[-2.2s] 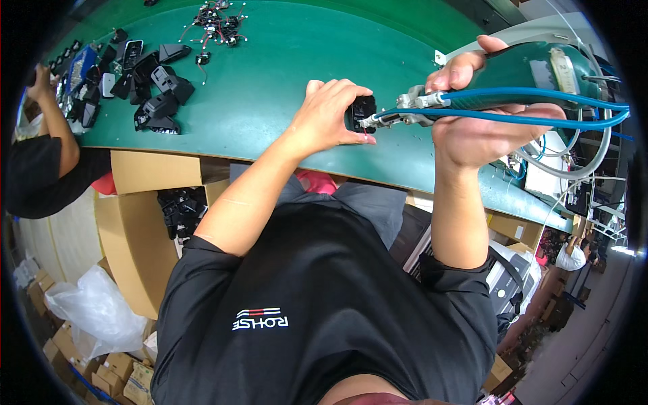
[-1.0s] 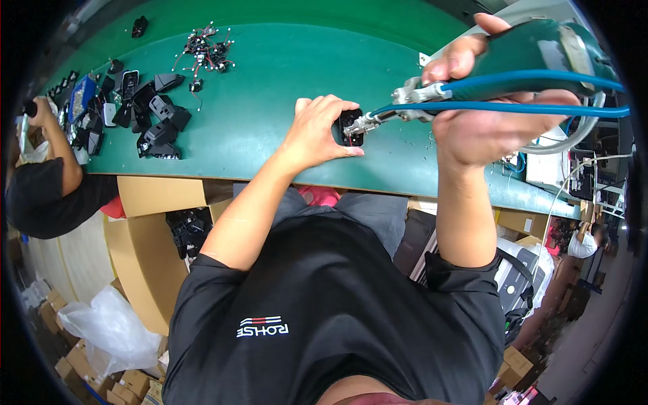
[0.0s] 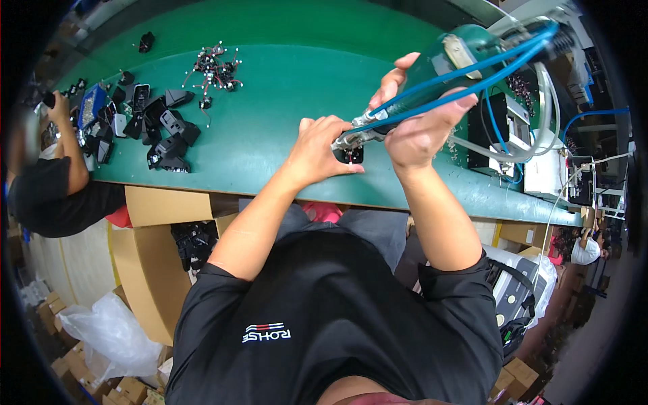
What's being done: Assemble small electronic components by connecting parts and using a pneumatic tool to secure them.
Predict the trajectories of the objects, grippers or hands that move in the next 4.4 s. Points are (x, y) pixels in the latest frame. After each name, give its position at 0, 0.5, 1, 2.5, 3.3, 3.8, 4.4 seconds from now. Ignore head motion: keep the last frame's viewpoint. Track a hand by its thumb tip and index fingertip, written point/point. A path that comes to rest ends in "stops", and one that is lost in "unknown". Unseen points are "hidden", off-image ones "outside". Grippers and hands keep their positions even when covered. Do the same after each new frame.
green pneumatic screwdriver: (435, 79) (570, 86) (570, 113) (557, 81) stops
black plastic housing: (349, 150) (353, 111) hidden (254, 14) stops
black plastic housing: hidden hidden hidden (182, 144) (150, 167) (199, 206) (272, 182)
small wired circuit board: (205, 103) (205, 103) (205, 103) (205, 103) (214, 98) (213, 102) (329, 138)
left hand: (360, 171)/(353, 128) (357, 132)/(361, 92) (374, 100)/(378, 93) (202, 149)/(171, 118) (144, 175)/(136, 150) (189, 210)/(186, 182) (290, 194)/(263, 163)
right hand: (488, 105)/(401, 53) (582, 107)/(511, 31) (543, 106)/(502, 70) (294, 166)/(289, 129) (225, 111)/(221, 96) (218, 108)/(218, 98) (322, 139)/(338, 132)

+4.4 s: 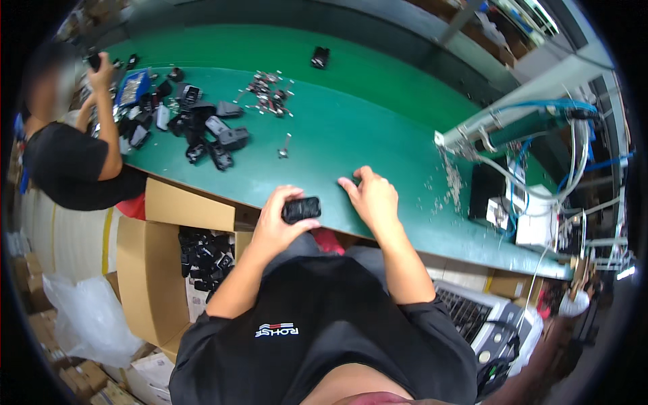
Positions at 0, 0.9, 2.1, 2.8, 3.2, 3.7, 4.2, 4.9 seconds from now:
green pneumatic screwdriver: (521, 128) (521, 128) (521, 128) (520, 144) (479, 170) (459, 172) (504, 167) (451, 166)
black plastic housing: (301, 210) (341, 187) (360, 193) (360, 190) (358, 191) (359, 192) (362, 191) (361, 197)
small wired circuit board: (356, 180) (353, 195) (363, 199) (362, 197) hidden hidden hidden hidden
left hand: (314, 223)/(296, 191) (340, 205)/(343, 163) (360, 209)/(371, 176) (362, 210)/(362, 187) (365, 218)/(359, 198) (365, 215)/(360, 199) (366, 215)/(367, 186) (365, 218)/(373, 175)
right hand: (348, 181)/(362, 177) (356, 200)/(358, 195) (364, 204)/(364, 198) (535, 135)/(519, 121) (510, 208)/(462, 136) (488, 210)/(436, 145) (534, 209)/(484, 128) (476, 199)/(425, 142)

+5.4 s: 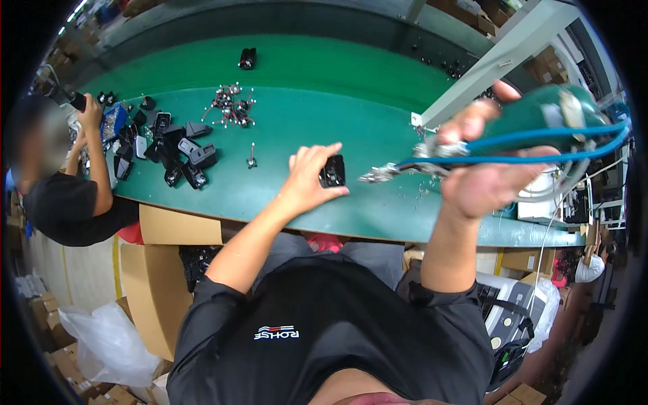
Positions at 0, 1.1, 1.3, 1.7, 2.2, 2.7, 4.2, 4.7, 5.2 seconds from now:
green pneumatic screwdriver: (511, 130) (488, 92) (488, 92) (488, 92) (488, 92) (488, 92) (488, 92) (501, 75) (449, 150)
black plastic housing: (332, 171) (263, 72) stops
black plastic housing: (204, 156) (200, 160) (205, 158) (271, 184) (302, 201) (319, 214) (337, 188) (337, 189) (336, 193)
small wired circuit board: (251, 162) (275, 164) (279, 164) (317, 204) (328, 222) (320, 222) (338, 194) (339, 197) hidden
left hand: (341, 190)/(337, 143) (216, 170)/(203, 147) (220, 163)/(208, 144) (282, 194)/(279, 173) (280, 181)/(307, 177) (301, 193)/(319, 185) (342, 215)/(335, 189) (341, 211)/(336, 194) (341, 216)/(341, 193)
right hand: (548, 170)/(486, 84) (260, 167)/(259, 162) (283, 167)/(285, 164) (322, 207)/(320, 204) (336, 225)/(335, 222) (325, 227)/(329, 223) (354, 215)/(357, 204) (481, 64)/(490, 64) (491, 190)/(416, 117)

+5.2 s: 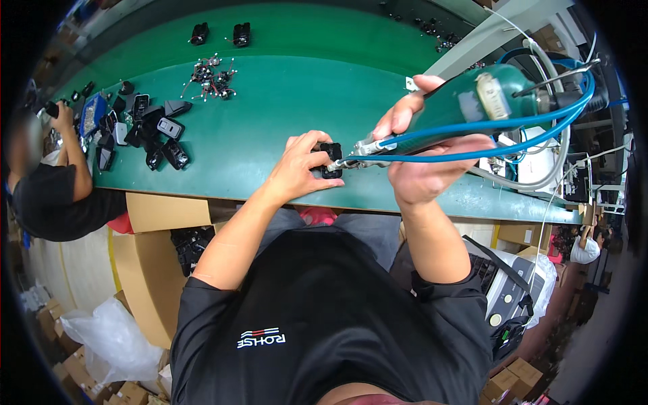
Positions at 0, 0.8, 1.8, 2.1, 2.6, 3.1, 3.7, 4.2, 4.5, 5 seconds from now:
green pneumatic screwdriver: (456, 108) (433, 121) (417, 105) (406, 94) (510, 135) (494, 36) stops
black plastic housing: (328, 160) (326, 157) (328, 164) (328, 162) (267, 31) (234, 32) stops
black plastic housing: (176, 154) (176, 154) (176, 154) (176, 154) (176, 154) (176, 154) (184, 159) (254, 176) (270, 177) (276, 174)
small wired circuit board: hidden hidden hidden hidden hidden hidden (239, 91) (321, 153) (331, 158) (326, 156)
left hand: (335, 184)/(334, 160) (338, 184)/(326, 166) (338, 184)/(335, 140) (337, 182)/(333, 139) (271, 47)/(269, 22) (189, 142)/(166, 119) (207, 167)/(175, 140) (275, 192)/(248, 152) (293, 194)/(264, 148) (290, 194)/(264, 149)
right hand: (503, 157)/(415, 73) (466, 162)/(392, 93) (451, 148)/(374, 84) (451, 131)/(384, 71) (520, 159)/(486, 105) (325, 130)/(336, 100) (240, 102)/(242, 80) (310, 164)/(320, 142) (333, 169)/(339, 152) (345, 154)/(337, 148)

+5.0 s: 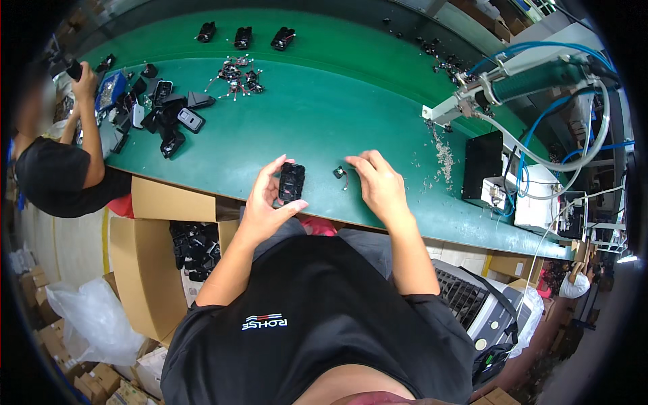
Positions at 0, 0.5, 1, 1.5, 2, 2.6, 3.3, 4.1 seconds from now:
green pneumatic screwdriver: (529, 81) (529, 81) (529, 81) (529, 81) (529, 81) (513, 155) (447, 154) (477, 145)
black plastic housing: (291, 182) (284, 177) (300, 184) (305, 185) (327, 170) (338, 171) stops
small wired circuit board: (339, 172) (330, 184) (303, 194) (305, 192) (325, 176) (338, 180) hidden hidden
left hand: (301, 203)/(282, 156) (291, 198)/(282, 153) (313, 209)/(303, 158) (313, 209)/(311, 161) (325, 187)/(333, 149) (340, 195)/(338, 175) (340, 196)/(336, 180) (338, 195)/(341, 154)
right hand: (358, 172)/(351, 165) (341, 190)/(337, 185) (312, 199)/(315, 195) (311, 199)/(312, 194) (331, 183)/(330, 173) (562, 172)/(530, 112) (480, 198)/(413, 120) (519, 198)/(449, 96)

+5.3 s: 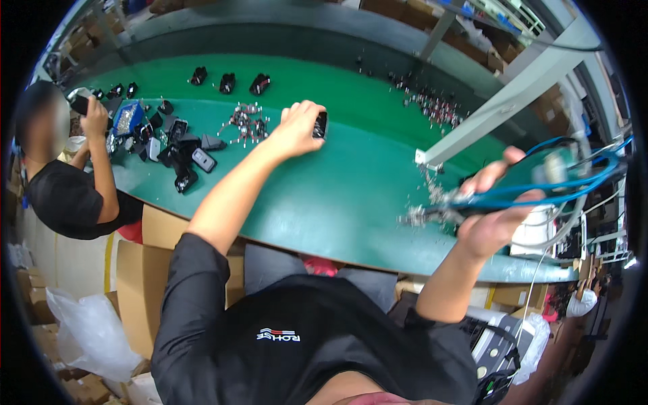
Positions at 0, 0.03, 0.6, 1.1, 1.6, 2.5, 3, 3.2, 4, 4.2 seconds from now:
green pneumatic screwdriver: (516, 184) (504, 186) (532, 158) stops
black plastic housing: (318, 125) (312, 113) (278, 93) stops
black plastic housing: (212, 143) (212, 143) (212, 143) (215, 147) (236, 207) (269, 224) (297, 222) (307, 220) (321, 212) (331, 207)
small wired circuit board: hidden hidden hidden (274, 141) (318, 197) (318, 206) (316, 219) (311, 227) (320, 219) (331, 213)
left hand: (315, 139)/(319, 111) (311, 125)/(316, 100) (217, 145)/(215, 125) (217, 154)/(213, 139) (226, 210)/(232, 200) (280, 239)/(262, 203) (307, 240)/(298, 201) (313, 239)/(311, 198) (321, 228)/(327, 193) (333, 223)/(335, 190)
right hand: (538, 200)/(504, 147) (529, 199)/(497, 154) (340, 189)/(347, 167) (268, 147)/(272, 134) (313, 204)/(317, 187) (310, 206)/(323, 199) (321, 224)/(323, 219) (317, 234)/(319, 228) (326, 226)/(325, 217) (346, 213)/(346, 193)

